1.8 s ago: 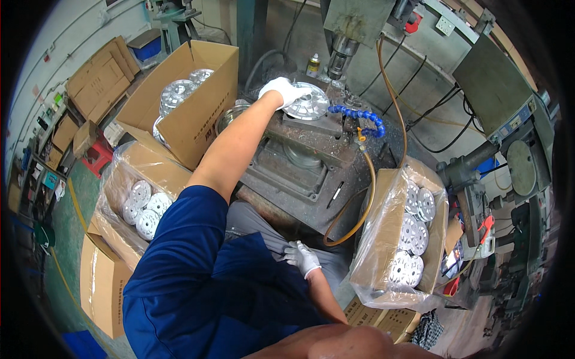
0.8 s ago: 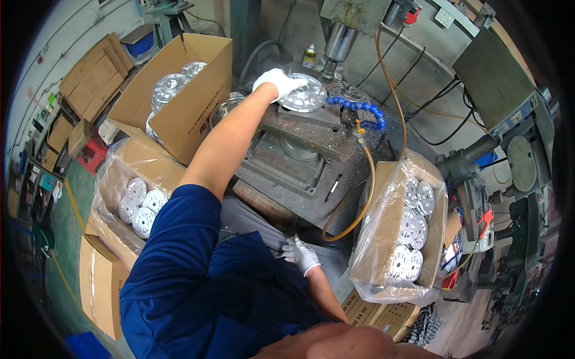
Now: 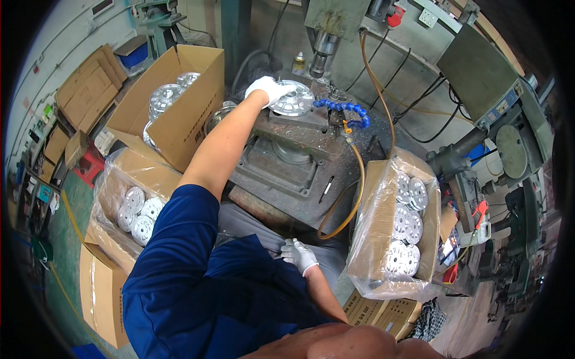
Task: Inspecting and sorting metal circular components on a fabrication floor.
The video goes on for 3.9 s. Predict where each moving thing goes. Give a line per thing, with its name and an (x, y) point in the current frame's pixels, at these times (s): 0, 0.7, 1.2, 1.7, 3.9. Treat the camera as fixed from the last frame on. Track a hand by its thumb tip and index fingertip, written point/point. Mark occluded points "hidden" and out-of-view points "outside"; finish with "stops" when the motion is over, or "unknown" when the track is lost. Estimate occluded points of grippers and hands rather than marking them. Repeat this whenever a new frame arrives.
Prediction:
round silver metal disc: (291, 98) (293, 97) (279, 95) (243, 214) hidden
left hand: (293, 89)/(272, 87) (289, 80)/(273, 84) (270, 80)/(260, 84) (247, 206)/(255, 213) (158, 232)/(155, 226)
right hand: (295, 239)/(285, 241) (296, 239)/(287, 241) (296, 238)/(286, 241) (286, 244)/(298, 218) (376, 240)/(375, 229)

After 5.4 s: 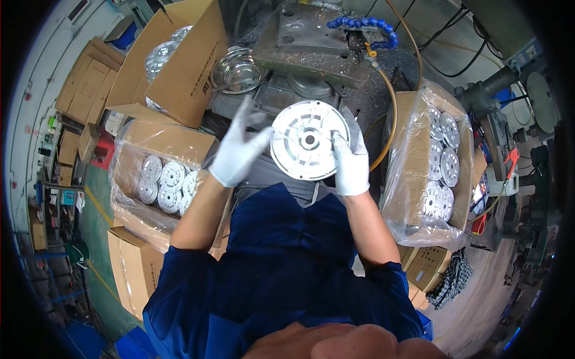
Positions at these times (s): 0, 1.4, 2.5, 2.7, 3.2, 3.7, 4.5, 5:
round silver metal disc: (310, 140) (306, 30) (305, 32) (304, 29) (305, 28) (305, 29) (305, 29) (272, 23)
left hand: (274, 134)/(247, 98) (307, 18)/(277, 19) (307, 22)/(276, 22) (306, 19)/(277, 20) (308, 18)/(279, 19) (307, 19)/(279, 20) (306, 18)/(276, 17) (256, 7)/(248, 11)
right hand: (333, 136)/(341, 113) (318, 194)/(323, 190) (321, 186)/(313, 188) (322, 184)/(314, 186) (321, 184)/(312, 188) (322, 184)/(313, 187) (323, 184)/(316, 183) (330, 180)/(319, 181)

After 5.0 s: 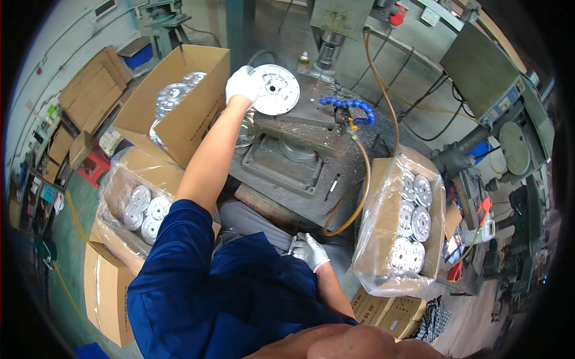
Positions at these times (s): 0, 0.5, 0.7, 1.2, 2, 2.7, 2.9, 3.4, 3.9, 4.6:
round silver metal disc: (273, 90) (235, 147) (262, 214) (432, 241) (421, 259) stops
round silver metal disc: hidden hidden hidden hidden hidden hidden hidden hidden (155, 227) (162, 217)
left hand: (262, 72)/(254, 73) (242, 144)/(260, 152) (270, 195)/(281, 203) (272, 195)/(278, 212) (249, 187)/(257, 200) (234, 186)/(241, 197) (225, 186)/(233, 198) (145, 198)/(151, 200) (164, 213)/(163, 218) (156, 211)/(156, 212)
right hand: (308, 235)/(298, 235) (303, 240)/(300, 231) (303, 233)/(317, 205) (435, 247)/(435, 245) (417, 238)/(419, 238) (408, 242)/(424, 239) (410, 239)/(424, 240) (431, 240)/(431, 238) (359, 248)/(359, 242) (352, 249)/(351, 242)

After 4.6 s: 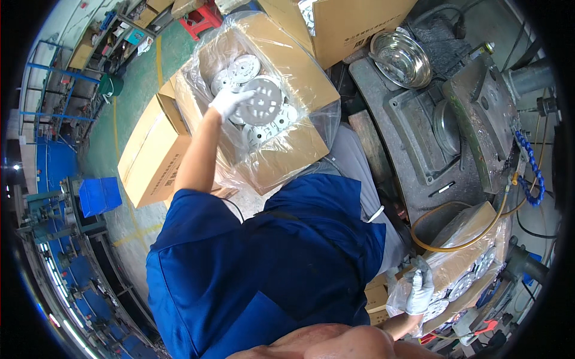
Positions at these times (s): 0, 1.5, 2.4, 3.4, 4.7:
round silver metal disc: (259, 101) (484, 88) stops
left hand: (256, 94)/(254, 92) (495, 85)/(474, 56) (494, 90)/(468, 64) (491, 87)/(469, 64) (490, 84)/(468, 62)
right hand: (417, 270)/(420, 258) (391, 224)/(383, 216) (389, 223)/(382, 216) (385, 203)/(375, 197) (383, 204)/(374, 200)

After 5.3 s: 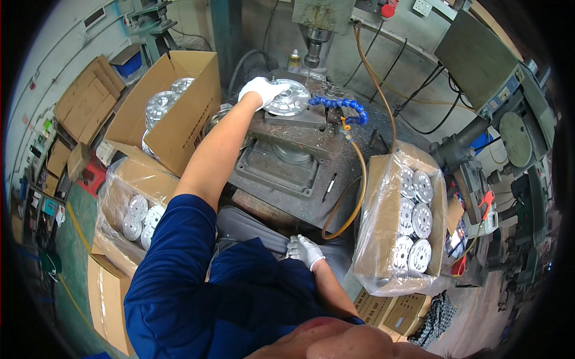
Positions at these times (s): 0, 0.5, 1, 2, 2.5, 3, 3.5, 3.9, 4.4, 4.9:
round silver metal disc: (287, 98) (237, 106) (302, 239) hidden hidden hidden hidden (412, 180) stops
round silver metal disc: hidden hidden hidden hidden (164, 223) (164, 225) (203, 204) (281, 199) (278, 114) (292, 101)
left hand: (287, 88)/(266, 88) (228, 96)/(234, 97) (279, 209)/(288, 226) (160, 194)/(167, 198) (142, 225)/(151, 228) (154, 225)/(157, 232) (183, 218)/(183, 209) (265, 205)/(247, 159) (284, 106)/(268, 94) (299, 93)/(273, 91)
right hand: (300, 235)/(292, 239) (302, 241)/(296, 240) (331, 246)/(334, 238) (404, 179)/(409, 181) (408, 225)/(404, 216) (374, 225)/(371, 217) (316, 213)/(288, 229) (299, 203)/(295, 191) (303, 244)/(295, 242) (311, 249)/(305, 250)

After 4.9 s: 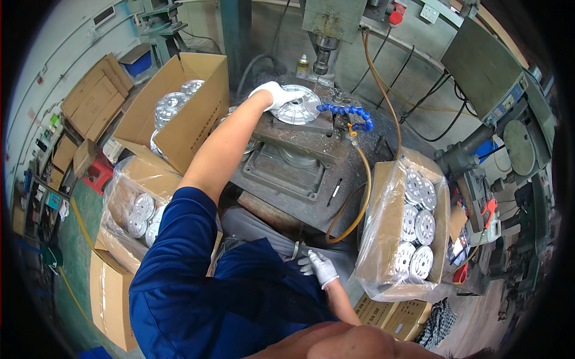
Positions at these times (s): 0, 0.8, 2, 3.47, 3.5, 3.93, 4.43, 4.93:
round silver metal disc: (296, 105) (294, 104) (294, 101) (294, 103) (294, 103) (297, 102) (295, 102) (215, 151)
left hand: (303, 97)/(277, 95) (303, 98)/(280, 96) (297, 91)/(274, 89) (295, 92)/(273, 92) (295, 92)/(273, 91) (296, 92)/(274, 89) (291, 85)/(273, 87) (220, 142)/(231, 138)

